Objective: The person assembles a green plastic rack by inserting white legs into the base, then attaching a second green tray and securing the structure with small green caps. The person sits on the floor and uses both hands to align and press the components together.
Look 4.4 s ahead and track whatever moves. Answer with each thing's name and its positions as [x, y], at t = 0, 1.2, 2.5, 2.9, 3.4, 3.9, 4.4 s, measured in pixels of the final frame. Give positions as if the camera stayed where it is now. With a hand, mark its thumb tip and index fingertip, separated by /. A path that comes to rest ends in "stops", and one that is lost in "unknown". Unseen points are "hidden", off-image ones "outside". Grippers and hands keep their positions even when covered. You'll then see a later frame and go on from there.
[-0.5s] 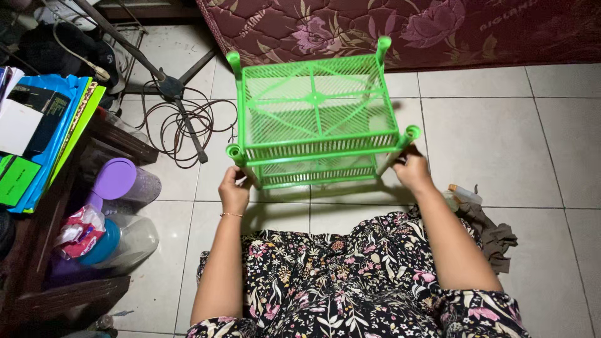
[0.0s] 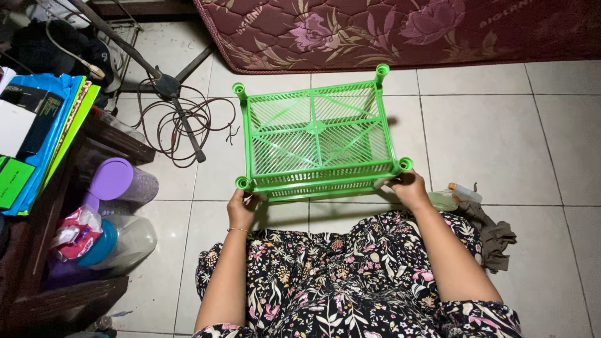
green plastic tiered rack: [317, 136] [312, 110] [320, 141] [319, 146] [314, 144] [311, 150] [309, 150]
left hand: [258, 198]/[252, 192] [236, 139]/[230, 119] [251, 170]/[250, 164] [238, 165]/[246, 167] [242, 203]/[241, 187] [245, 203]/[233, 197] [236, 206]/[231, 200]
right hand: [386, 182]/[391, 173] [386, 117]/[384, 90] [389, 151]/[386, 147] [378, 155]/[374, 152] [409, 179]/[407, 170] [394, 188]/[400, 176] [395, 187]/[399, 178]

